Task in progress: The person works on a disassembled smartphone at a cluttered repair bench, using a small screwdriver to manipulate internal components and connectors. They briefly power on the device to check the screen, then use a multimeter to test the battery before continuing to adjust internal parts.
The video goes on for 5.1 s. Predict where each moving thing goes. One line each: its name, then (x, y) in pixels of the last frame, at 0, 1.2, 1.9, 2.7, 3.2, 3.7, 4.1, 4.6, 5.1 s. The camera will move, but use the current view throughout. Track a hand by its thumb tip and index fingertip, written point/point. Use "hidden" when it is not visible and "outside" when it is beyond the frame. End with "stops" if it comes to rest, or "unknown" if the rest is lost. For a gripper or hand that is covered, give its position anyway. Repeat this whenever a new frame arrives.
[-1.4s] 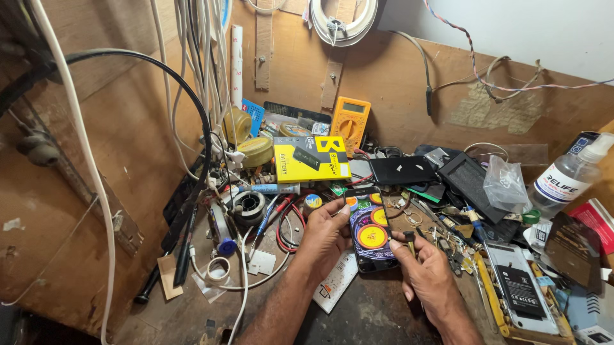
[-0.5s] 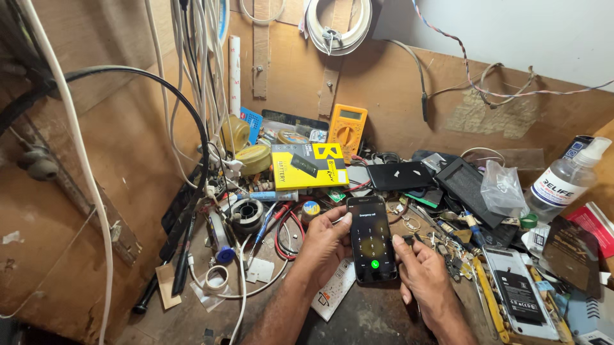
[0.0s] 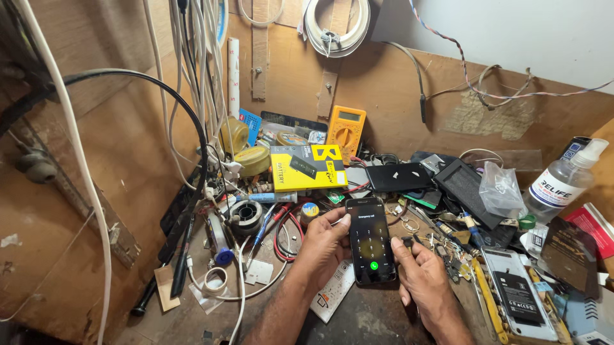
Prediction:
smartphone with open back: (370, 241) (368, 240) (370, 238) (326, 228) (314, 247) (321, 251) (332, 246) (338, 249) (342, 258)
small yellow screwdriver: (409, 250) (407, 251) (410, 254) (414, 251) (421, 267) (427, 270) (434, 270) (446, 230) (419, 229)
left hand: (349, 216)/(359, 212) (347, 216)/(357, 210) (350, 217)/(359, 204) (312, 187)/(348, 203) (328, 221)/(338, 228) (333, 239)/(320, 216) (347, 278)/(324, 231) (358, 292)/(325, 236) (347, 286)/(330, 235)
right hand: (397, 242)/(396, 261) (396, 245)/(393, 260) (397, 251)/(387, 249) (404, 242)/(386, 245) (424, 236)/(403, 237) (433, 238)/(409, 238) (446, 238)/(419, 240) (429, 227)/(425, 231) (401, 227)/(405, 233)

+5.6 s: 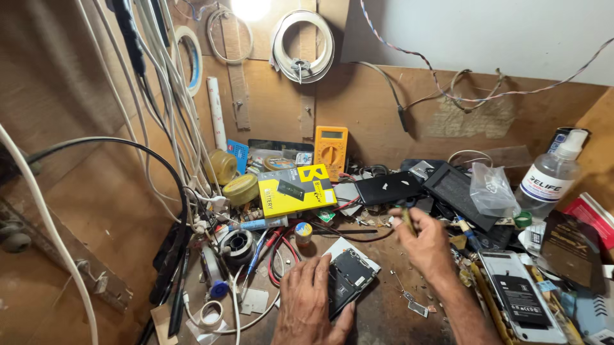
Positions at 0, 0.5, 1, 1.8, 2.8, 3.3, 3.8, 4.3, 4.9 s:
smartphone with open back: (345, 278) (345, 279) (336, 290) stops
small yellow screwdriver: (408, 221) (441, 231) (469, 242) (476, 214) (456, 208) (444, 213) (452, 212) (465, 212) (460, 210)
left hand: (350, 307)/(322, 254) (353, 298)/(323, 258) (383, 255)/(386, 245) (347, 235)/(356, 229) (355, 239)/(358, 221) (364, 226)/(365, 218) (356, 225)/(365, 217) (349, 233)/(355, 224) (334, 235)/(338, 235)
right hand: (397, 223)/(393, 214) (458, 210)/(438, 212) (503, 208)/(471, 217) (470, 202)/(451, 215) (447, 199)/(433, 213) (434, 202)/(425, 214) (442, 199)/(431, 213) (457, 199)/(442, 212) (450, 199)/(437, 213)

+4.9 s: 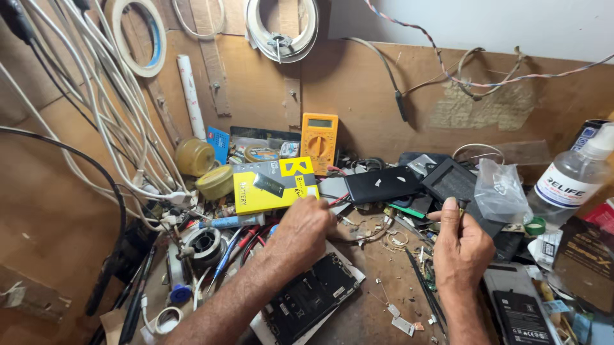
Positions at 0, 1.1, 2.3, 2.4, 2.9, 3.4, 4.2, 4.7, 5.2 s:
small yellow screwdriver: (460, 213) (393, 229) (346, 200) (348, 196) (354, 202) (371, 215) (374, 217) (351, 222) (396, 213)
yellow battery box: (274, 184) (259, 179) (250, 179) (250, 179) (249, 179) (251, 180) stops
flat grey phone panel: (332, 188) (332, 188) (330, 173) (329, 173) (327, 180) (328, 182) (326, 182) (326, 181) (334, 181)
left hand: (319, 234)/(324, 235) (311, 187)/(310, 188) (313, 185)/(311, 178) (312, 184)/(310, 178) (305, 199)/(306, 192) (301, 200)/(303, 197) (299, 211)/(307, 204) (299, 208)/(312, 206) (329, 210)/(317, 189)
right hand: (449, 201)/(435, 215) (381, 227)/(387, 211) (328, 203)/(339, 191) (326, 200)/(342, 190) (334, 201)/(348, 205) (373, 221)/(358, 201) (358, 222)/(363, 217) (350, 227)/(333, 209) (381, 206)/(383, 197)

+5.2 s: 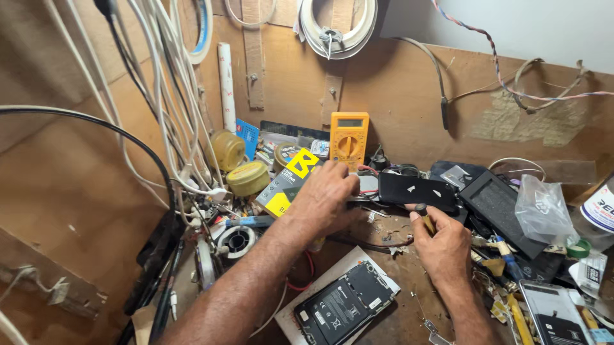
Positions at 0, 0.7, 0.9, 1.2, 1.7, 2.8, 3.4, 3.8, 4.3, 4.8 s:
small yellow screwdriver: (428, 223) (411, 227) (408, 228) (409, 228) (403, 229) (392, 222) (411, 220) (406, 222) (407, 217) (414, 218)
black phone back cover: (417, 192) (417, 192) (417, 192) (417, 192) (417, 192) (422, 180) stops
left hand: (359, 215)/(349, 193) (344, 189)/(348, 180) (344, 186)/(348, 180) (345, 190)/(350, 176) (345, 195)/(342, 185) (350, 187)/(343, 176) (350, 188)/(342, 178) stops
right hand: (413, 215)/(415, 205) (398, 225)/(403, 221) (396, 229)/(397, 219) (405, 232)/(399, 215) (403, 236)/(393, 217) (399, 229)/(380, 203) (415, 226)/(401, 210) (405, 228)/(394, 217) (408, 221)/(396, 208) (406, 221)/(405, 204)

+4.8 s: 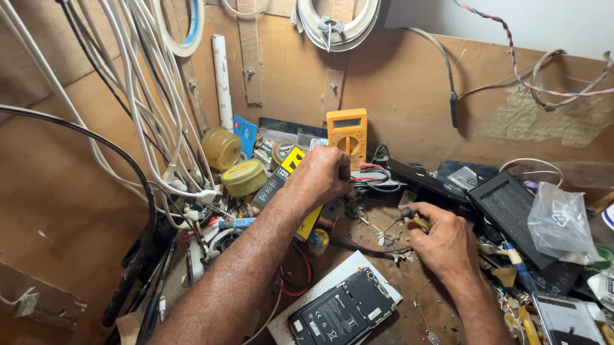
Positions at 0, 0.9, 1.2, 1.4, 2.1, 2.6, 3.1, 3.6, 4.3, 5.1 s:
small yellow screwdriver: (419, 220) (425, 220) (429, 218) (433, 215) (379, 222) (379, 218) (383, 211) (391, 208) (412, 211) (441, 213)
right hand: (411, 224)/(410, 206) (425, 227)/(417, 205) (428, 223)/(420, 204) (424, 213)/(422, 196) (385, 229)/(365, 204) (368, 221)/(372, 211) (372, 212)/(377, 202) (380, 207)/(385, 198) (395, 217)/(407, 221) (421, 223)/(430, 221)

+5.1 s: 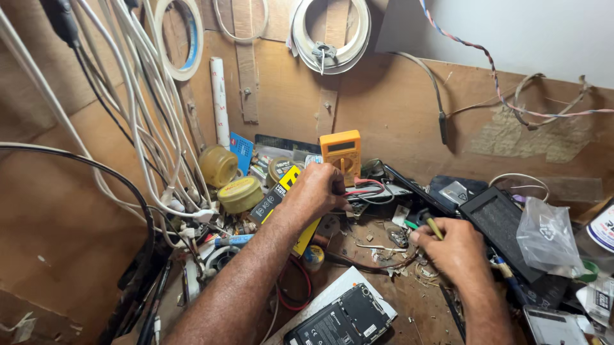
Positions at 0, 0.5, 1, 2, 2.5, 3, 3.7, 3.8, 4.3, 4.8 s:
small yellow screwdriver: (434, 227) (419, 228) (410, 231) (461, 274) (454, 273) (438, 281) (443, 272) (438, 267) (432, 266) (430, 268)
yellow battery box: (280, 196) (280, 197) (281, 198) (289, 209) stops
black phone back cover: (419, 191) (417, 195) (413, 199) stops
flat grey phone panel: (370, 192) (369, 195) (366, 198) (357, 199) stops
small metal phone component: hidden hidden hidden (421, 271) (409, 264) (382, 251) (385, 253) (392, 258) (400, 269) (395, 267)
left hand: (345, 208)/(340, 193) (345, 207)/(342, 194) (344, 213)/(341, 200) (414, 265)/(417, 262) (401, 247)/(400, 253) (375, 240)/(375, 239) (377, 247)/(380, 242) (379, 250)/(384, 244) (394, 262)/(396, 255) (398, 262)/(393, 253)
right hand: (415, 237)/(423, 235) (396, 237)/(411, 236) (391, 241)/(406, 242) (430, 270)/(429, 268) (427, 268)/(430, 263) (420, 283)/(421, 265) (420, 268)/(424, 262) (415, 263)/(418, 256) (409, 263)/(411, 256) (405, 268)/(408, 260)

